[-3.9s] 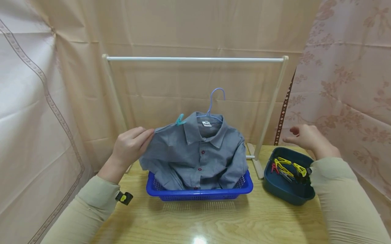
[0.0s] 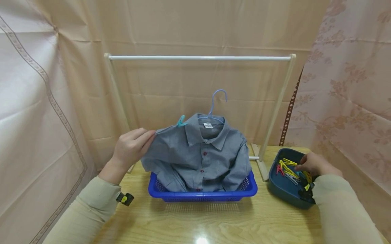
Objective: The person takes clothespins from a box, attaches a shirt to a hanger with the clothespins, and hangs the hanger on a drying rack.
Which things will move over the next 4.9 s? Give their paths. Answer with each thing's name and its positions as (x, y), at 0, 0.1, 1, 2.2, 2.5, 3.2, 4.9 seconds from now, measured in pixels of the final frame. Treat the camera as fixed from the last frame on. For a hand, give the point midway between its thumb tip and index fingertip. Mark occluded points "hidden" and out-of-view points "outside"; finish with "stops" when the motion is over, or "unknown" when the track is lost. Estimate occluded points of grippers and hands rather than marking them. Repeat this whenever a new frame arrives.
turquoise clothespin: hidden hidden hidden (295, 171) (295, 171) (295, 171) (301, 163)
right hand: (298, 167) (298, 168) (298, 171) (298, 170) (298, 173) (299, 173) (306, 163)

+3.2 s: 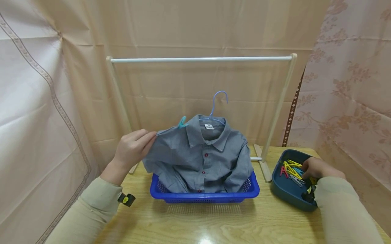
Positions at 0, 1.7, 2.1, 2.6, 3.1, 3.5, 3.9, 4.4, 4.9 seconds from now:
gray button-up shirt: (200, 159) (198, 157) (198, 157) (198, 157) (197, 154) (197, 152) stops
light purple hanger: (211, 116) (209, 112) (209, 112) (208, 110) (207, 106) (204, 101) stops
turquoise clothespin: (182, 123) (179, 119) (179, 119) (177, 118) (174, 115) (170, 111) stops
turquoise clothespin: (299, 171) (304, 163) (305, 158) (306, 150) (306, 139) (304, 130) (299, 124) (292, 122) (281, 120)
left hand: (157, 135) (153, 133) (152, 133) (150, 132) (147, 130) (144, 128) stops
right hand: (302, 174) (309, 164) (309, 158) (310, 149) (310, 138) (308, 130) (304, 124) (297, 122) (286, 120)

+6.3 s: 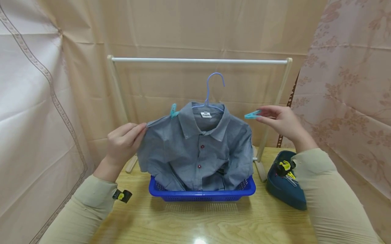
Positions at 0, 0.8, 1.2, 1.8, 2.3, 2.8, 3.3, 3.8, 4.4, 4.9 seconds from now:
gray button-up shirt: (197, 150) (197, 151) (197, 150) (196, 151) (197, 151) (197, 152) (197, 152) (199, 152) (193, 145) (191, 144)
light purple hanger: (207, 102) (207, 102) (207, 102) (207, 102) (208, 104) (208, 105) (206, 106) (207, 106) (198, 96) (193, 93)
turquoise clothespin: (173, 111) (174, 111) (174, 111) (173, 110) (174, 112) (174, 113) (173, 117) (175, 116) (166, 110) (161, 107)
turquoise clothespin: (252, 115) (249, 116) (247, 119) (242, 120) (242, 121) (243, 120) (243, 120) (245, 119) (231, 106) (227, 102)
left hand: (147, 127) (148, 126) (147, 127) (146, 126) (147, 126) (150, 128) (151, 134) (149, 137) (142, 132) (137, 131)
right hand: (257, 114) (254, 116) (253, 118) (249, 119) (247, 120) (247, 119) (247, 118) (249, 118) (256, 115) (265, 113)

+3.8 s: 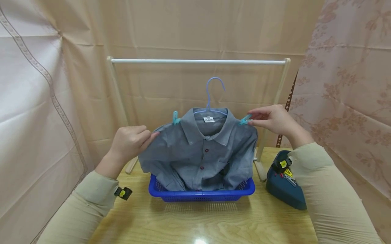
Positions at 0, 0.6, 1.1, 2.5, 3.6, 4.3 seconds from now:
gray button-up shirt: (200, 153) (195, 147) (193, 146) (184, 144) (181, 146) (181, 146)
light purple hanger: (208, 108) (199, 97) (194, 95) (179, 94) (175, 97) (175, 98)
turquoise clothespin: (176, 118) (167, 112) (162, 110) (149, 110) (146, 113) (147, 114)
turquoise clothespin: (246, 120) (233, 107) (228, 104) (213, 101) (208, 102) (207, 103)
left hand: (150, 139) (143, 134) (139, 134) (127, 135) (125, 137) (126, 138)
right hand: (250, 118) (257, 116) (266, 114) (253, 142) (245, 155) (243, 160)

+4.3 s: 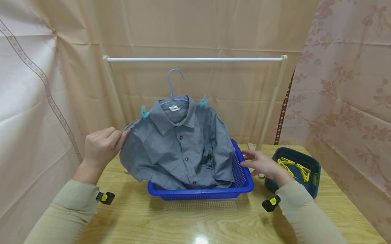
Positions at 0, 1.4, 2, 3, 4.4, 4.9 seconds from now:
gray button-up shirt: (179, 144) (173, 144) (168, 143) (167, 142) (165, 141) (164, 140)
light purple hanger: (172, 96) (168, 96) (162, 92) (162, 92) (158, 90) (155, 89)
turquoise clothespin: (144, 113) (140, 111) (135, 108) (133, 107) (129, 106) (126, 105)
turquoise clothespin: (204, 101) (200, 102) (194, 99) (194, 98) (191, 94) (189, 93)
blue plastic basket: (200, 186) (192, 187) (184, 189) stops
left hand: (123, 137) (117, 136) (113, 133) (112, 133) (108, 131) (106, 131)
right hand: (241, 158) (234, 159) (227, 160) (228, 157) (229, 143) (217, 142)

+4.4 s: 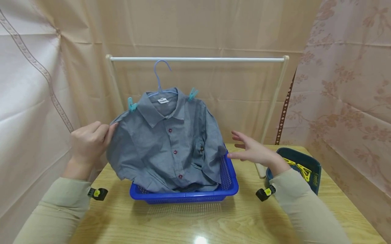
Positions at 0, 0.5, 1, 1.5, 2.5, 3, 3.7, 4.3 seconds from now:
gray button-up shirt: (167, 140) (166, 139) (165, 140) (164, 141) (161, 140) (158, 142) (156, 145) (155, 151)
light purple hanger: (160, 89) (158, 88) (158, 88) (158, 87) (157, 86) (156, 90) (156, 95) (159, 104)
turquoise clothespin: (131, 104) (129, 104) (129, 104) (129, 104) (129, 101) (130, 105) (131, 109) (135, 114)
turquoise clothespin: (193, 94) (191, 92) (191, 92) (191, 92) (188, 92) (185, 95) (183, 100) (185, 112)
right hand: (230, 142) (218, 141) (205, 142) (194, 143) (180, 147) (176, 150) (175, 160) (177, 175)

